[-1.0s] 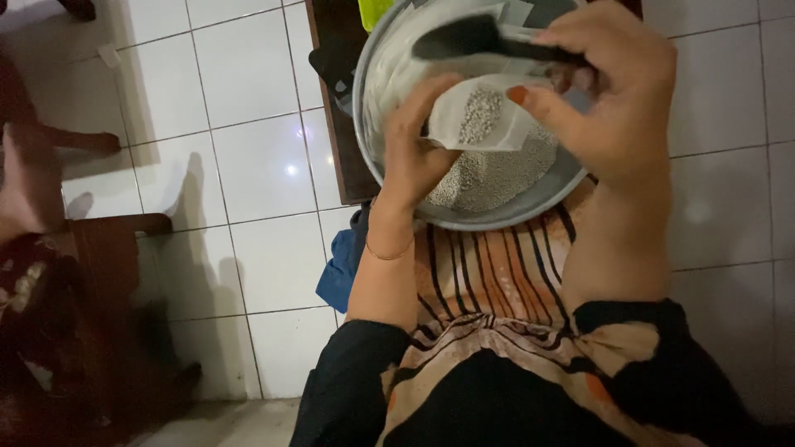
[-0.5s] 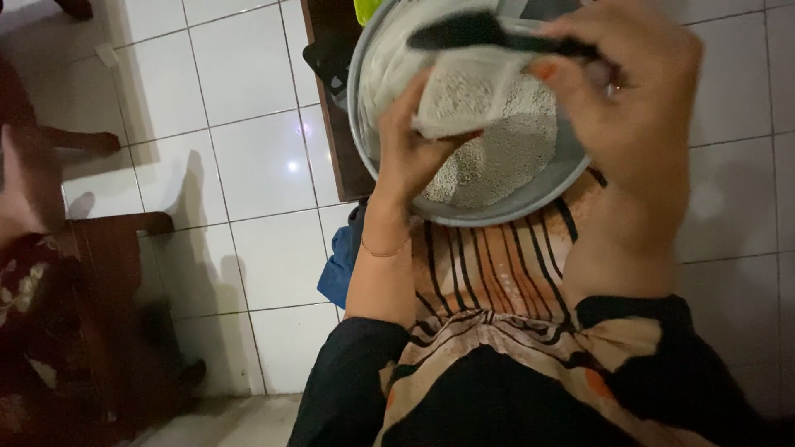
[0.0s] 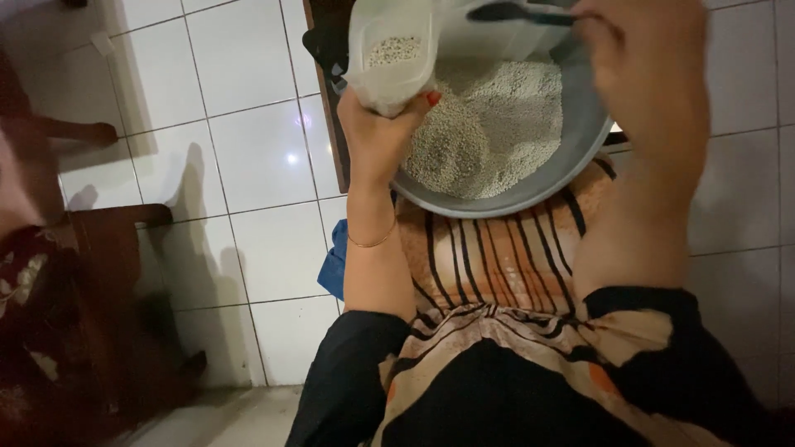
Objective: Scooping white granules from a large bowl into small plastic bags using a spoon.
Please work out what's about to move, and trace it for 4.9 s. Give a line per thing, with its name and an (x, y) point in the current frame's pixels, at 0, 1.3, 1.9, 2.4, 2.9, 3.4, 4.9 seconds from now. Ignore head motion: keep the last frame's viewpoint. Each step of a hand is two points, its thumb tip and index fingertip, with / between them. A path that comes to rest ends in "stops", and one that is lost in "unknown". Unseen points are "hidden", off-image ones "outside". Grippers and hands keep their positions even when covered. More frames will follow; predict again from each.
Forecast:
black plastic spoon: (537, 16) (511, 92) (532, 84) (583, 68) (580, 71) (517, 91) (516, 89)
small translucent plastic bag of granules: (393, 55) (424, 66) (421, 66) (431, 72) (464, 101) (464, 112) (464, 104)
left hand: (435, 96)/(412, 68) (454, 100)/(424, 68) (453, 108)/(424, 73) (453, 121)/(427, 69) (468, 148)/(463, 84) (482, 157)/(474, 88) (477, 142)/(469, 82)
right hand: (578, 20)/(571, 20) (540, 85)/(528, 82) (550, 72)/(544, 70) (596, 65)/(588, 56) (624, 61)/(610, 46) (608, 84)/(549, 81) (595, 90)/(560, 100)

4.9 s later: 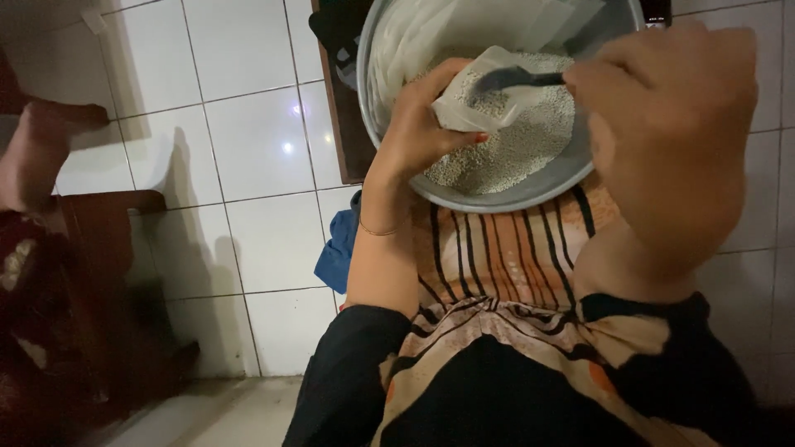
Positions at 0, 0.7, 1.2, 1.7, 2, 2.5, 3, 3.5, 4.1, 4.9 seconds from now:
black plastic spoon: (539, 79) (596, 33) (515, 84) (526, 62) (515, 77) (495, 103) (491, 98) (497, 88) (493, 88) (500, 83)
small translucent plastic bag of granules: (479, 94) (440, 54) (431, 52) (436, 52) (437, 53) (430, 55) stops
left hand: (490, 135)/(486, 70) (476, 88)/(440, 41) (470, 76)/(435, 37) (470, 77)/(439, 38) (470, 76)/(441, 39) (470, 75)/(444, 43) (467, 80)/(446, 48) (464, 82)/(443, 50) (470, 80)/(441, 47) (472, 86)/(444, 55)
right hand: (624, 82)/(586, 92) (630, 34)/(628, 43) (542, 69)/(539, 67) (557, 55)/(561, 65) (550, 75)/(554, 82) (545, 110)/(531, 121) (535, 103)/(525, 117) (538, 98)/(530, 109) (543, 104)/(523, 107) (544, 97)/(520, 88)

